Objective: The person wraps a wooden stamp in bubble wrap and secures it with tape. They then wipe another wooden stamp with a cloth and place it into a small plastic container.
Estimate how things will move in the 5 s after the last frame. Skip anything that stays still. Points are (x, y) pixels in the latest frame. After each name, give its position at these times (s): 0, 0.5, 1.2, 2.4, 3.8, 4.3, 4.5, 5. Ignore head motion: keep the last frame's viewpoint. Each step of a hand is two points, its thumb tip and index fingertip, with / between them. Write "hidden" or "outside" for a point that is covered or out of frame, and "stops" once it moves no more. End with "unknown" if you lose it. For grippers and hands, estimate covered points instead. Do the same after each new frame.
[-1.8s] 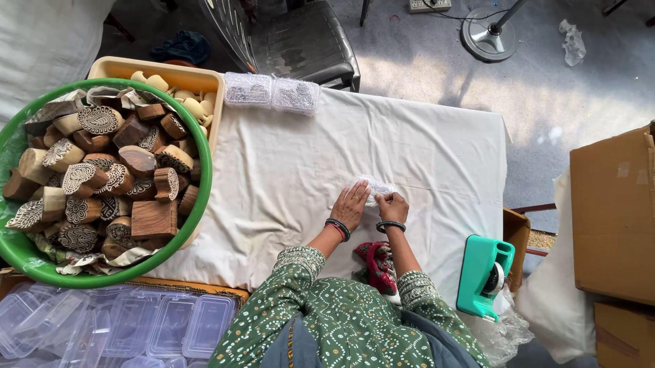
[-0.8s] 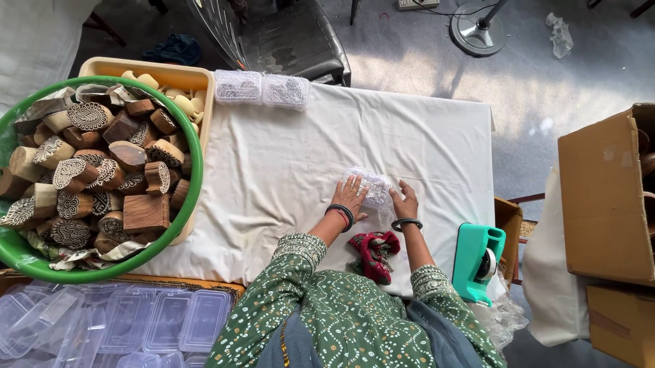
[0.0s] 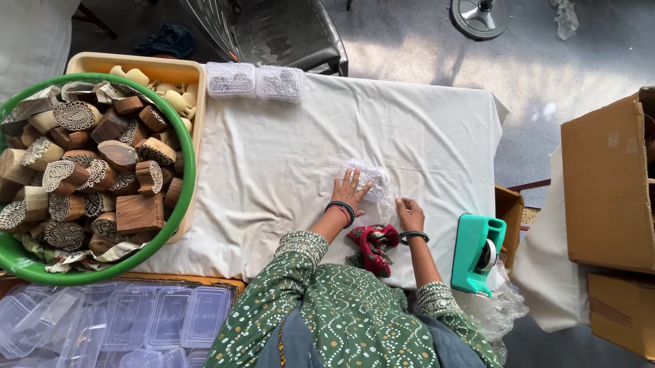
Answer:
left hand: (363, 213)/(372, 181) (363, 214)/(373, 180) (362, 214)/(374, 179) (365, 213)/(374, 177) (364, 217)/(373, 181) (363, 217)/(373, 180) (361, 215)/(372, 180) (355, 199)/(370, 180)
right hand: (397, 199)/(401, 199) (402, 193)/(403, 190) (387, 195)/(400, 178) (393, 191)/(394, 184) (397, 179)/(400, 185) (387, 170)/(387, 179) (373, 177)/(376, 173) (373, 192)/(368, 175)

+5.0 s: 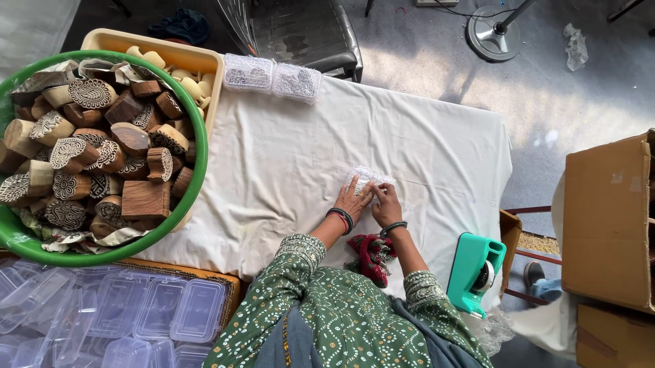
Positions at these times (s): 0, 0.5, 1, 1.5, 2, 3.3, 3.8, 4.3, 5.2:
left hand: (357, 207)/(374, 189) (358, 217)/(372, 189) (360, 220)/(371, 191) (359, 221)/(367, 191) (360, 221)/(369, 191) (363, 223)/(368, 192) (360, 220)/(367, 191) stops
right hand: (376, 203)/(373, 185) (377, 200)/(385, 183) (374, 181)/(382, 184) (382, 193)/(391, 183) (390, 188)/(398, 182) (379, 179)/(388, 180) (376, 186)/(376, 180) (377, 186)/(376, 178) (375, 185)/(375, 183)

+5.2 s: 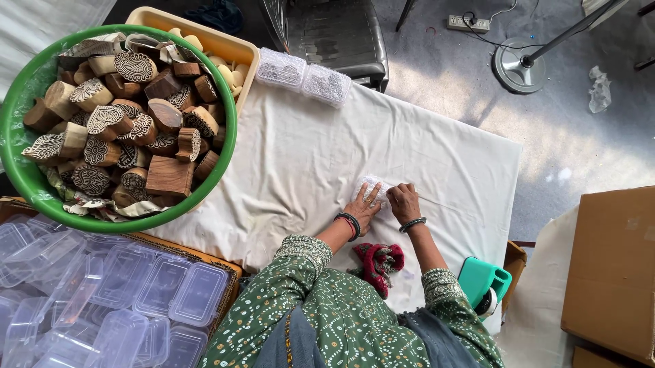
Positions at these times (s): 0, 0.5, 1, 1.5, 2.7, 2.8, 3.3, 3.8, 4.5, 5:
right hand: (388, 194)/(388, 192) (384, 191)/(395, 177) (381, 211)/(386, 195) (404, 201)/(407, 190) (484, 319)/(482, 319) (485, 320)/(485, 323) (469, 326)/(468, 329) (468, 340)/(467, 342) (465, 345)/(468, 349) (415, 236)/(415, 236)

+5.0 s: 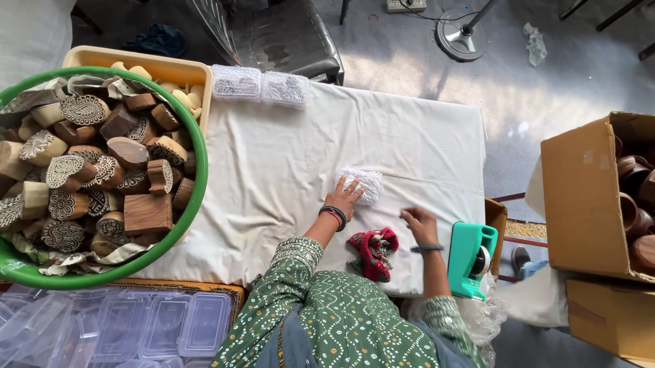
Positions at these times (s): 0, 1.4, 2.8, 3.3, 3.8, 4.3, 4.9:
left hand: (350, 208)/(363, 188) (348, 202)/(363, 186) (346, 204)/(354, 174) (344, 201)/(354, 173) (349, 200)/(357, 174) (344, 203)/(355, 179) (340, 200)/(360, 180)
right hand: (403, 211)/(403, 212) (360, 180)/(390, 168) (472, 280)/(471, 281) (480, 287)/(478, 290) (478, 313)/(484, 313) (391, 192)/(389, 193) (361, 176)/(363, 175)

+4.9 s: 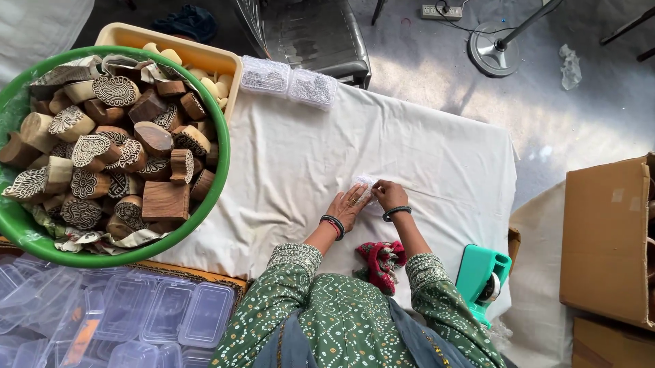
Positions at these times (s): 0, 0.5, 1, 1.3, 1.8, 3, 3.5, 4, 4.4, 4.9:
bubble-wrapped plastic box: (368, 190) (369, 193) (364, 202) (368, 206) (377, 200) (378, 206) (380, 204) (368, 245) (348, 271) (325, 272)
left hand: (348, 212)/(371, 193) (351, 212)/(370, 193) (354, 213)/(370, 187) (354, 206)/(359, 190) (350, 173)/(346, 170) (349, 213)/(354, 182) (349, 213)/(354, 178) (352, 207)/(334, 182) (345, 214)/(329, 191) (338, 211)/(324, 192)
right hand: (372, 190)/(375, 188) (371, 193)/(396, 177) (385, 195)/(403, 191) (388, 196)/(404, 190) (381, 205)/(394, 190) (362, 216)/(387, 181) (366, 216)/(387, 183) (354, 229)/(383, 192) (351, 230)/(369, 204) (355, 225)/(362, 204)

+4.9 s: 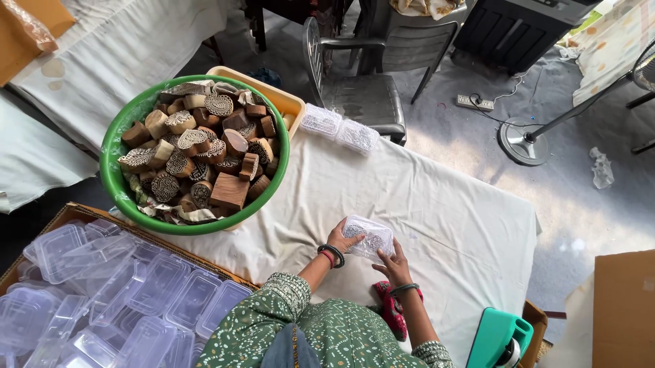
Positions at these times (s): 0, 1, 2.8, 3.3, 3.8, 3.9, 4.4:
bubble-wrapped plastic box: (367, 237) (401, 135) (387, 166) stops
red patterned cloth: (394, 307) (394, 307) (394, 307) (397, 298) (400, 290) (400, 291) (396, 283)
square wooden stamp block: (229, 191) (229, 191) (229, 191) (229, 191) (236, 193) (237, 190) (268, 202)
left hand: (365, 237)/(354, 219) (340, 260)/(338, 273) (351, 226)/(349, 218) (194, 140)/(168, 128) (262, 195)/(236, 169) (262, 196)/(239, 168) (256, 199)/(263, 180)
right hand: (379, 251)/(388, 236) (409, 165)/(416, 167) unknown

